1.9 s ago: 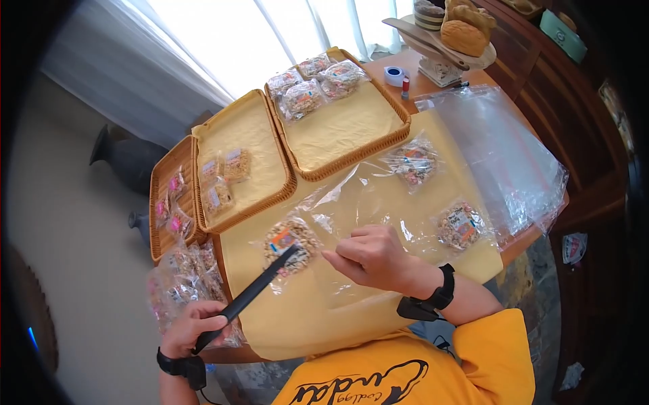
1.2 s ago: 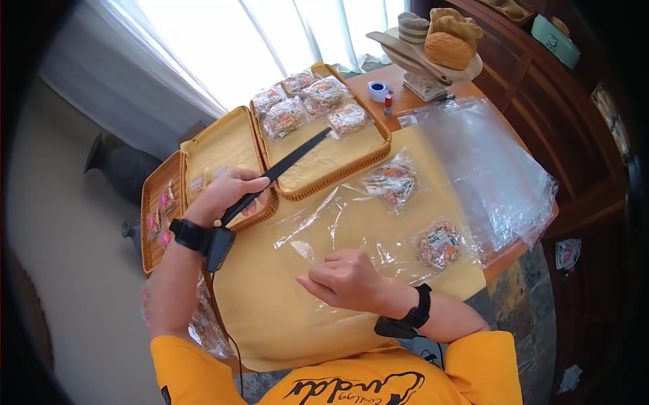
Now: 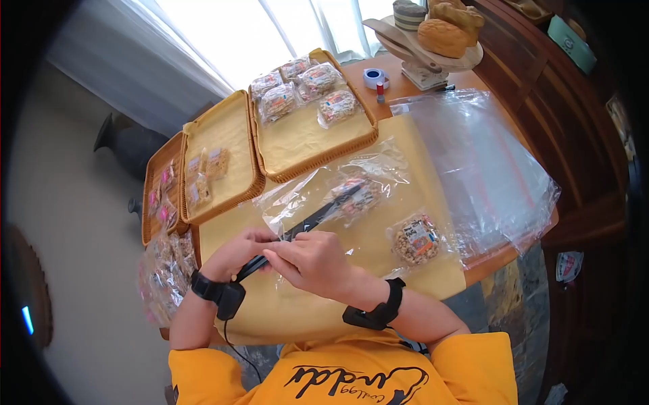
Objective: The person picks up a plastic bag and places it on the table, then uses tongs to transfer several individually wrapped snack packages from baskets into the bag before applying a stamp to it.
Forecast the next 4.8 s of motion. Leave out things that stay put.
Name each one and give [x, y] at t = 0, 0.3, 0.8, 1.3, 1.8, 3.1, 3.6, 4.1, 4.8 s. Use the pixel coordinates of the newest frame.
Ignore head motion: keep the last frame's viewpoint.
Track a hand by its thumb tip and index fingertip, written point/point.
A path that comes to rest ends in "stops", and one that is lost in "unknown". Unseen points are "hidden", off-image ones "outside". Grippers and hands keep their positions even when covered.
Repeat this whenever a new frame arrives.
black tongs: [299, 231] [208, 293] [224, 179] [223, 270] [346, 259] [256, 152] [290, 124] [281, 160] [265, 146]
round snack packet with colorful label: [355, 197] [248, 255] [291, 141] [297, 129] stops
round snack packet with colorful label: [416, 240] [416, 240] [416, 240] [416, 240] [418, 241] [335, 115] [333, 121] [330, 122] [334, 127]
clear plastic bag: [355, 218] [353, 223] [349, 220] [352, 223] [357, 222] [345, 218] [334, 227] [328, 232] [333, 238]
left hand: [280, 243]/[283, 249] [195, 311]/[202, 313] [207, 190]/[211, 198] [205, 285]/[214, 280] [298, 273]/[304, 271] [240, 161]/[246, 161] [272, 139]/[274, 136] [259, 174]/[261, 174] [248, 160]/[243, 158]
right hand: [269, 254]/[291, 262] [272, 250]/[295, 261] [277, 244]/[300, 255] [270, 256]/[293, 265] [266, 265]/[287, 270] [275, 253]/[298, 263] [271, 257]/[294, 266] stops

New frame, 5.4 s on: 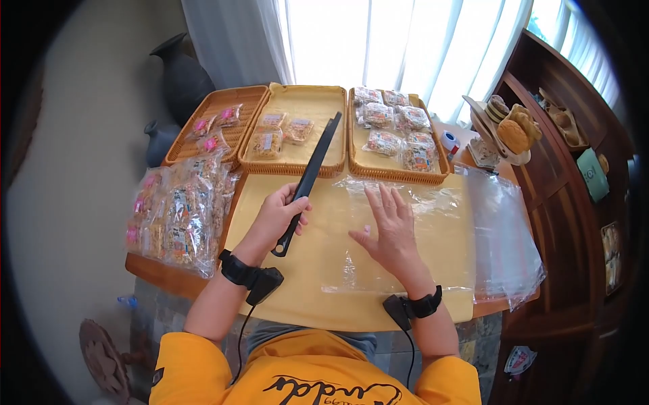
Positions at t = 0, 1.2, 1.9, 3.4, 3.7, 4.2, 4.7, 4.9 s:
black tongs: [308, 180] [297, 143] stops
clear plastic bag: [398, 238] [387, 236] [376, 258] [355, 255] [389, 241] [378, 227] [463, 231] [496, 239]
left hand: [307, 199]/[307, 189] [366, 255]/[369, 200] [353, 278]/[361, 211] [335, 272]/[327, 215] [337, 242]/[320, 196] [330, 220]/[338, 226] [342, 247]/[347, 247] [341, 248]/[347, 248]
right hand: [356, 229]/[370, 191] [394, 273]/[413, 233] [409, 251]/[419, 211] [452, 264]/[450, 268] [497, 242]/[492, 241] [495, 209]/[478, 203] [511, 247]/[506, 248] [533, 246]/[530, 250]

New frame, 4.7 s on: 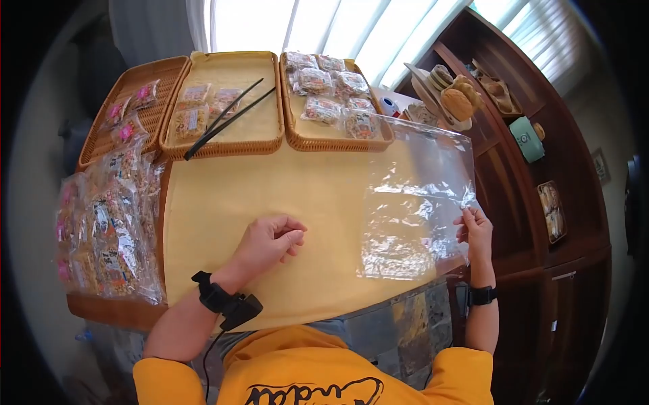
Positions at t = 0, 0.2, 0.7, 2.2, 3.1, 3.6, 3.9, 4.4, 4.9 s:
clear plastic bag: [418, 197] [446, 202] [449, 204] [447, 193] stops
clear plastic bag: [110, 231] [110, 231] [110, 231] [110, 231] [97, 232] [96, 232] [87, 233] [198, 216] [332, 220]
snack packet with pink label: hidden hidden hidden [44, 243] [44, 246] [45, 241] [39, 234] [117, 202] [291, 221]
snack packet with pink label: hidden hidden hidden [44, 212] [43, 215] [46, 209] [41, 201] [128, 145] [274, 178]
snack packet with pink label: hidden hidden hidden [49, 282] [50, 282] [52, 278] [47, 276] [117, 275] [298, 268]
golden snack packet with white label: hidden hidden hidden hidden [81, 192] [81, 191] [77, 188] [200, 160] [330, 175]
golden snack packet with white label: hidden hidden hidden hidden [83, 230] [82, 231] [78, 227] [200, 213] [339, 214]
golden snack packet with white label: hidden hidden hidden hidden [76, 279] [75, 279] [70, 278] [185, 293] [355, 256]
left hand: [300, 233]/[304, 231] [299, 234]/[303, 232] [299, 234]/[302, 234] [76, 189]/[78, 178] [55, 226]/[56, 232] [52, 223]/[54, 227] [41, 214]/[43, 221] [94, 166]/[98, 181] [251, 218]/[248, 224]
right hand: [465, 209]/[460, 211] [482, 206]/[479, 210] [477, 196]/[477, 201] [281, 206]/[292, 213] [129, 215]/[145, 229] [127, 212]/[143, 234] [128, 201]/[146, 224] [332, 200]/[331, 228] [402, 199]/[401, 211]

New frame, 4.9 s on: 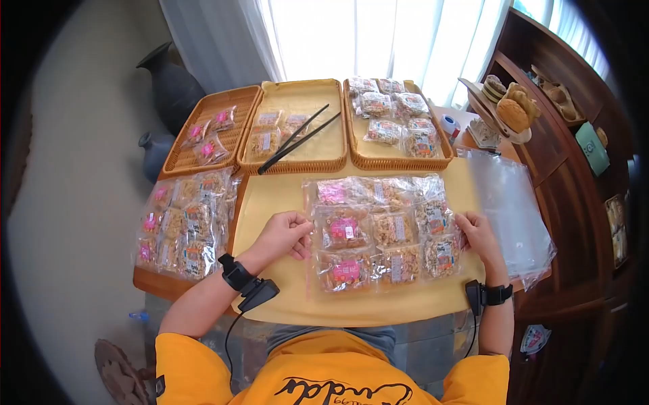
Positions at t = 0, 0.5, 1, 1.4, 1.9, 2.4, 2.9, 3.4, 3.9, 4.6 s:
black tongs: [297, 139] [297, 139] [300, 136] [309, 147] [323, 209] [290, 244] [322, 242] [252, 235] [196, 181] [277, 225]
clear plastic bag: [383, 233] [406, 230] [410, 228] [403, 223] [396, 224] [402, 224] stops
snack packet with pink label: [344, 230] [374, 226] [372, 225] hidden hidden hidden hidden [311, 197] [211, 130] [211, 130]
snack packet with pink label: [334, 192] [363, 190] stops
snack packet with pink label: [346, 272] [379, 267] [374, 265] stops
golden snack packet with white label: [385, 191] [409, 188] stops
golden snack packet with white label: [391, 228] [419, 223] [423, 223] stops
golden snack packet with white label: [396, 265] [428, 259] hidden hidden hidden [437, 254] stops
left hand: [312, 226]/[309, 232] [345, 226]/[343, 231] [297, 148]/[284, 143] [301, 163]/[297, 163] [314, 220]/[319, 221] [268, 267]/[271, 255] [303, 251]/[298, 250] [237, 244]/[238, 253] [192, 181]/[196, 192] [273, 231]/[275, 228]
right hand: [458, 216]/[457, 229] [475, 212]/[478, 221] [377, 206]/[380, 203] [349, 236]/[349, 228] [347, 229]/[364, 232] [357, 222]/[371, 227] [357, 222]/[374, 229] [361, 217]/[372, 223] stops

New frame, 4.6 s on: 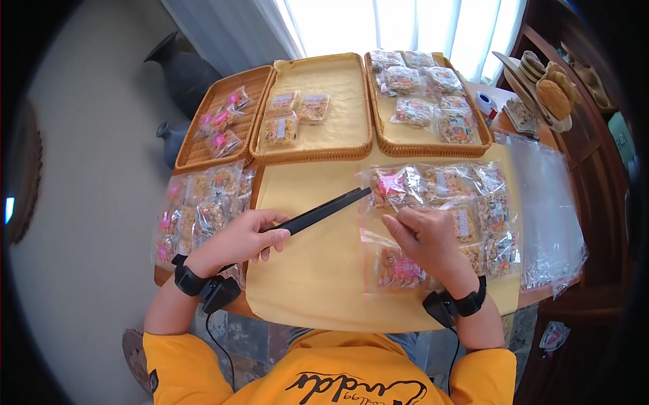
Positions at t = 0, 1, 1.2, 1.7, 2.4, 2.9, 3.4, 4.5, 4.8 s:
black tongs: [294, 226] [206, 198] [197, 168] [288, 278] [331, 288] [207, 228] [211, 243] [389, 200] [320, 225]
clear plastic bag: [439, 228] [434, 225] [436, 226] [440, 238] [447, 242] [438, 233] [443, 242] [465, 224] [459, 225]
snack packet with pink label: [393, 186] [261, 131] [235, 99] [246, 96] stops
snack packet with pink label: [402, 269] [402, 269] [402, 269] [402, 269] [404, 266] [282, 159] [202, 132] stops
golden snack packet with white label: [446, 183] [446, 183] [446, 183] [446, 183] [446, 183] [446, 183] [446, 183] [445, 184] [390, 197]
left hand: [288, 235]/[292, 228] [202, 196]/[212, 205] [199, 149]/[212, 160] [278, 285]/[283, 287] [317, 299]/[318, 299] [198, 235]/[207, 243] [203, 248]/[212, 258] [379, 203]/[378, 212] [303, 233]/[302, 242]
right hand: [387, 219]/[405, 230] [386, 222]/[405, 235] [386, 223]/[404, 235] [384, 227]/[403, 235] [387, 225]/[407, 233] [388, 223]/[406, 234] [386, 226]/[405, 237] [381, 232]/[401, 240] [382, 232]/[402, 243]

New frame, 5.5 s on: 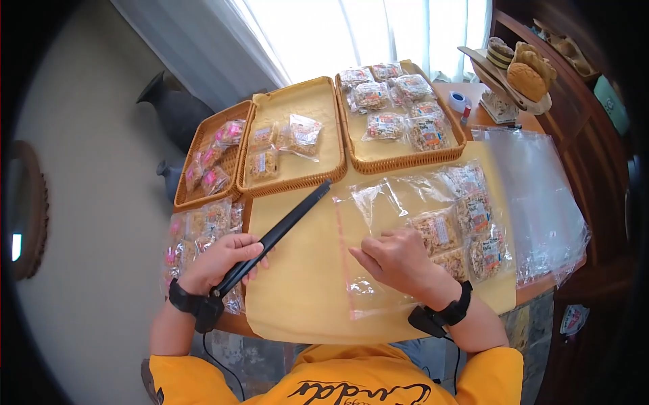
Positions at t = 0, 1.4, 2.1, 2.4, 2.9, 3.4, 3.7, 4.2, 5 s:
black tongs: [274, 237] [280, 284] [246, 233] [325, 287] [369, 287] [290, 292] [243, 227] [272, 205] [355, 271]
golden snack packet with white label: [436, 232] [340, 238] [299, 162] stops
golden snack packet with white label: [449, 265] [449, 265] [449, 265] [449, 265] [451, 263] [356, 264] [295, 170] [296, 101] [296, 101]
left hand: [261, 246]/[266, 253] [260, 294]/[264, 300] [222, 245]/[226, 242] [289, 295]/[296, 292] [360, 290]/[363, 293] [276, 302]/[280, 308] [232, 235]/[242, 243] [265, 207]/[280, 213] [342, 280]/[344, 283]

